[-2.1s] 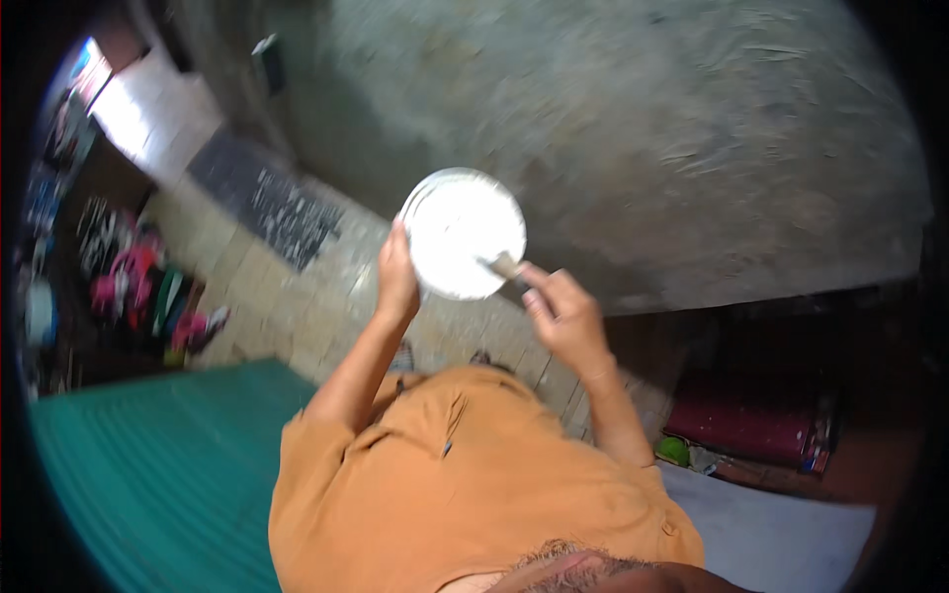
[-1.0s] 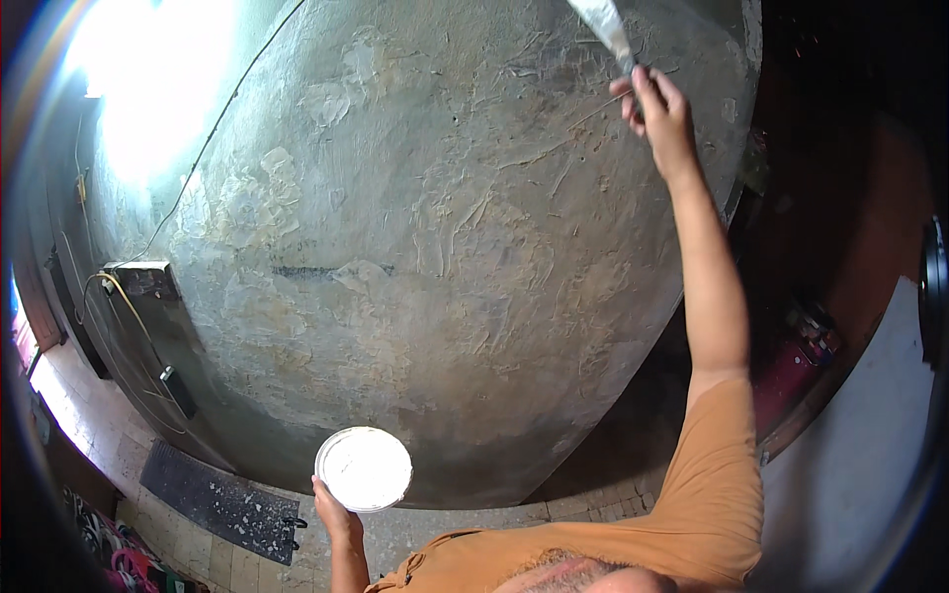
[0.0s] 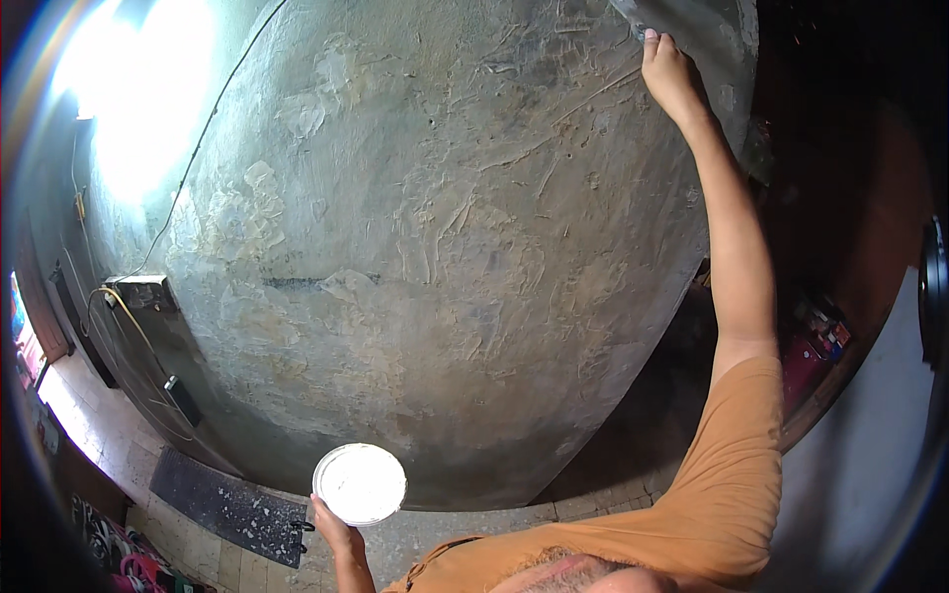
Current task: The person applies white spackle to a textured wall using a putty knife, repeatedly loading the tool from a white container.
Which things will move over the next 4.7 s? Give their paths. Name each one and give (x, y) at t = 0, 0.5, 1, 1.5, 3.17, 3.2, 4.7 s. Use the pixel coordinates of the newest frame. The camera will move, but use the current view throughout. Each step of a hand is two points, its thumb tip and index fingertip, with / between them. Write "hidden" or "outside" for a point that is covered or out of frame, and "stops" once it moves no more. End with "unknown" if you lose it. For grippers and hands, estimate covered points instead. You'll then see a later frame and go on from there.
white spackle container: (359, 483) (367, 489) (356, 485) (307, 480) (306, 485) (306, 485) (313, 467)
metal putty knife: (635, 22) (596, 23) hidden hidden hidden hidden (342, 456)
left hand: (311, 495)/(329, 483) (319, 501)/(335, 488) (310, 492)/(327, 480) (264, 478)/(284, 472) (260, 490)/(279, 481) (261, 489)/(279, 480) (264, 464)/(284, 457)
right hand: (644, 26)/(652, 35) (603, 29)/(622, 40) outside outside (493, 19)/outside (508, 5)/outside (360, 464)/(354, 447)

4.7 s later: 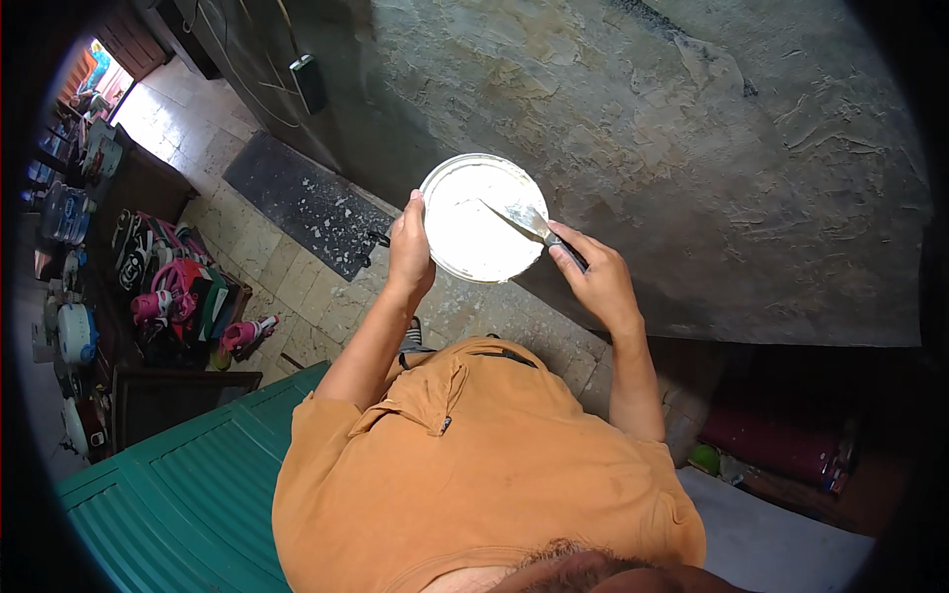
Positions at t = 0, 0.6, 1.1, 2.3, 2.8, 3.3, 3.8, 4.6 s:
white spackle container: (482, 218) (497, 211) (487, 213) (450, 217) (437, 222) (434, 221) (439, 218) (463, 214)
metal putty knife: (540, 228) (564, 226) (695, 162) hidden hidden hidden hidden hidden
left hand: (415, 193)/(445, 189) (428, 184)/(460, 181) (426, 185)/(456, 182) (384, 203)/(412, 199) (377, 206)/(405, 202) (378, 206)/(406, 201) (378, 205)/(406, 201) (402, 198)/(428, 193)
right hand: (559, 251)/(560, 225) (579, 251)/(585, 230) (712, 211)/(708, 191) unknown

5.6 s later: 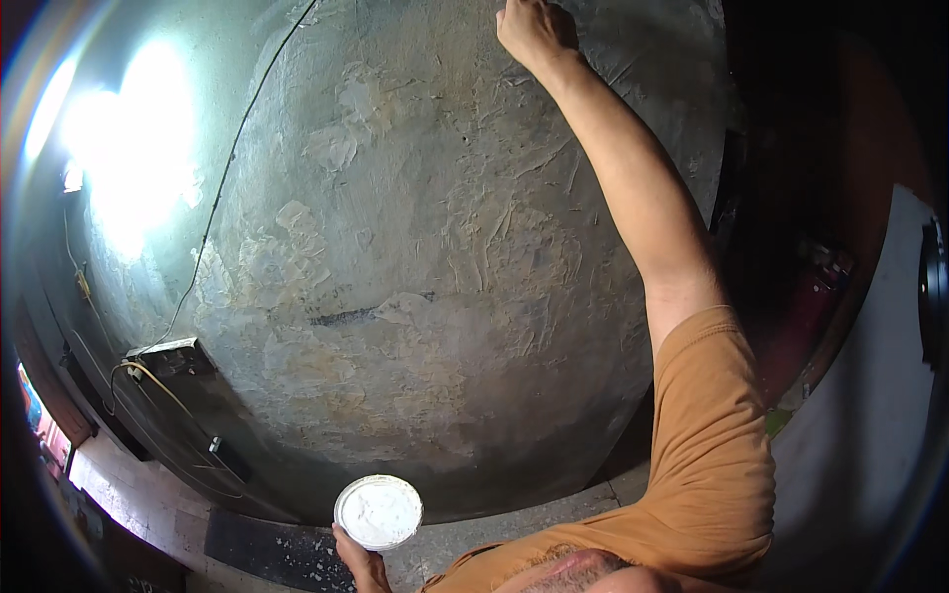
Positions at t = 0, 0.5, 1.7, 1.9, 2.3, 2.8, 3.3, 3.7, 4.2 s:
white spackle container: (378, 511) (377, 512) (394, 491) (404, 488) (405, 483) (419, 480) (420, 487) (407, 498) (406, 504)
metal putty knife: hidden (562, 13) (467, 485) (467, 489) (474, 488) (462, 486) (470, 408) (587, 73) (540, 23)
left hand: (335, 523)/(352, 512) (333, 523)/(349, 511) (342, 501)/(361, 490) (350, 496)/(370, 485) (354, 490)/(373, 480) (364, 485)/(384, 474) (368, 492)/(387, 483) (358, 504)/(378, 494) (357, 511)/(376, 501)
right hand: (507, 12)/outside (553, 33)/(567, 5) (492, 476)/(481, 477) (486, 483)/(476, 483) (492, 480)/(482, 480) (481, 481)/(469, 478) (503, 413)/(491, 415) (612, 101)/(604, 104) (541, 57)/(549, 27)

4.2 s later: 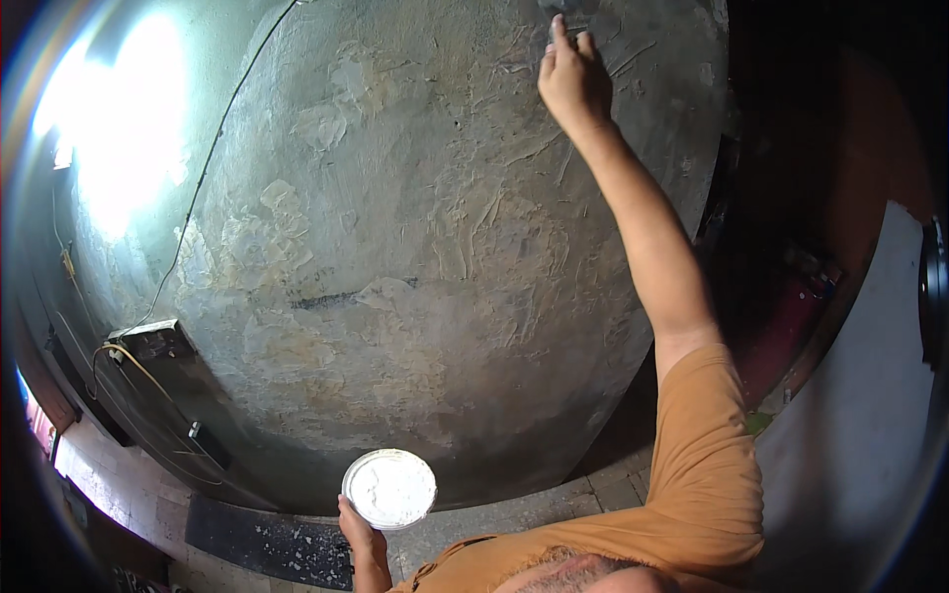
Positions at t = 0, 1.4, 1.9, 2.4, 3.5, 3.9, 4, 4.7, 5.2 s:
metal putty knife: (555, 13) (489, 11) (533, 1) (510, 8) (371, 225) (438, 478) (443, 487) (432, 475) (434, 481)
right hand: (553, 47)/(564, 18) (475, 44)/(502, 14) (509, 27)/(544, 1) (494, 34)/(535, 8) (403, 264)/(395, 240) (459, 473)/(452, 474) (463, 482)/(458, 483) (454, 472)/(448, 470) (451, 476)/(446, 474)

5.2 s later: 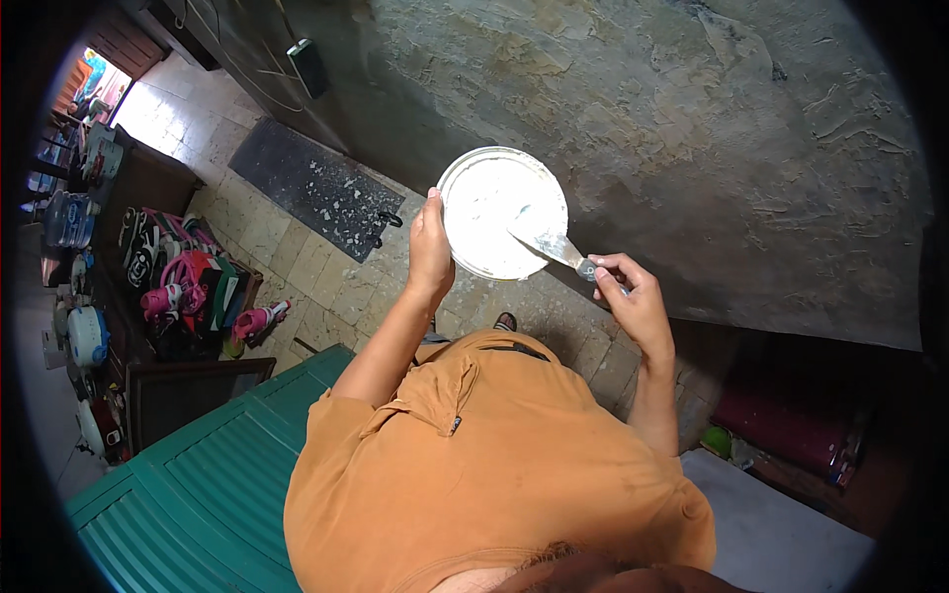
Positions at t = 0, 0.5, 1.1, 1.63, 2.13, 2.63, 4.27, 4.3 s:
white spackle container: (501, 212) (517, 220) (520, 213) (491, 211) (469, 208) hidden (468, 212) (467, 213)
metal putty knife: (572, 258) (554, 256) (633, 215) hidden hidden hidden hidden hidden
left hand: (434, 190)/(466, 189) (449, 196)/(478, 192) (458, 185)/(488, 183) (430, 186)/(459, 185) (408, 184)/(439, 183) unknown
right hand: (595, 271)/(589, 261) (574, 269)/(568, 256) (658, 253)/(649, 230) unknown

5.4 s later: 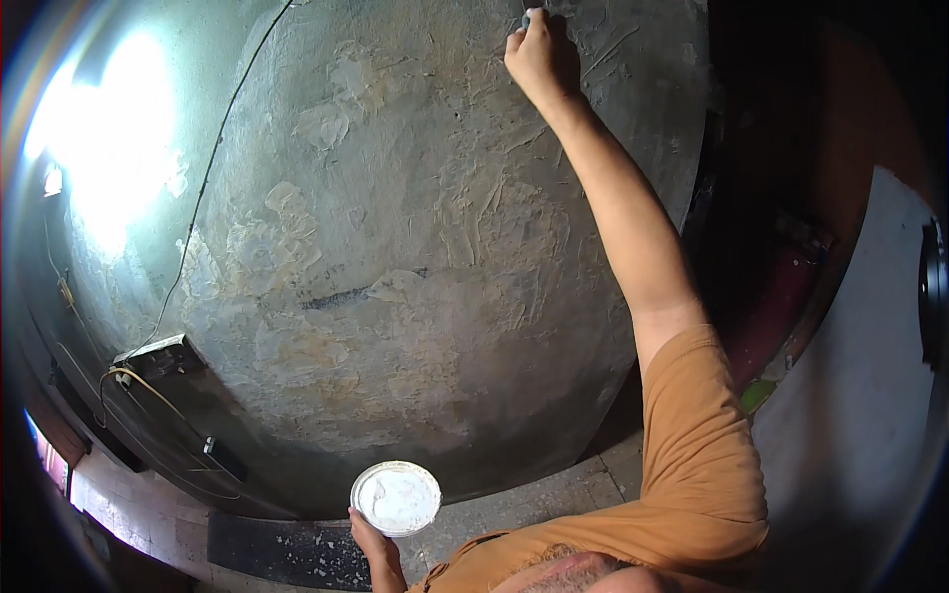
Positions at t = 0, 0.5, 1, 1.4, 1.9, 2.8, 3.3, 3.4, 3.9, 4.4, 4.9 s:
metal putty knife: (531, 9) (514, 11) (541, 13) (524, 41) (529, 31) (545, 37) (553, 40) (552, 43) (507, 65) (492, 98) (501, 136)
right hand: (511, 35)/(527, 21) (501, 37)/(513, 21) (531, 40)/(542, 26) (511, 79)/(523, 56) (518, 68)/(528, 45) (506, 15)/outside (543, 57)/(551, 37) (545, 63)/(554, 42) (497, 108)/(508, 82) (486, 137)/(500, 107) (502, 171)/(509, 140)

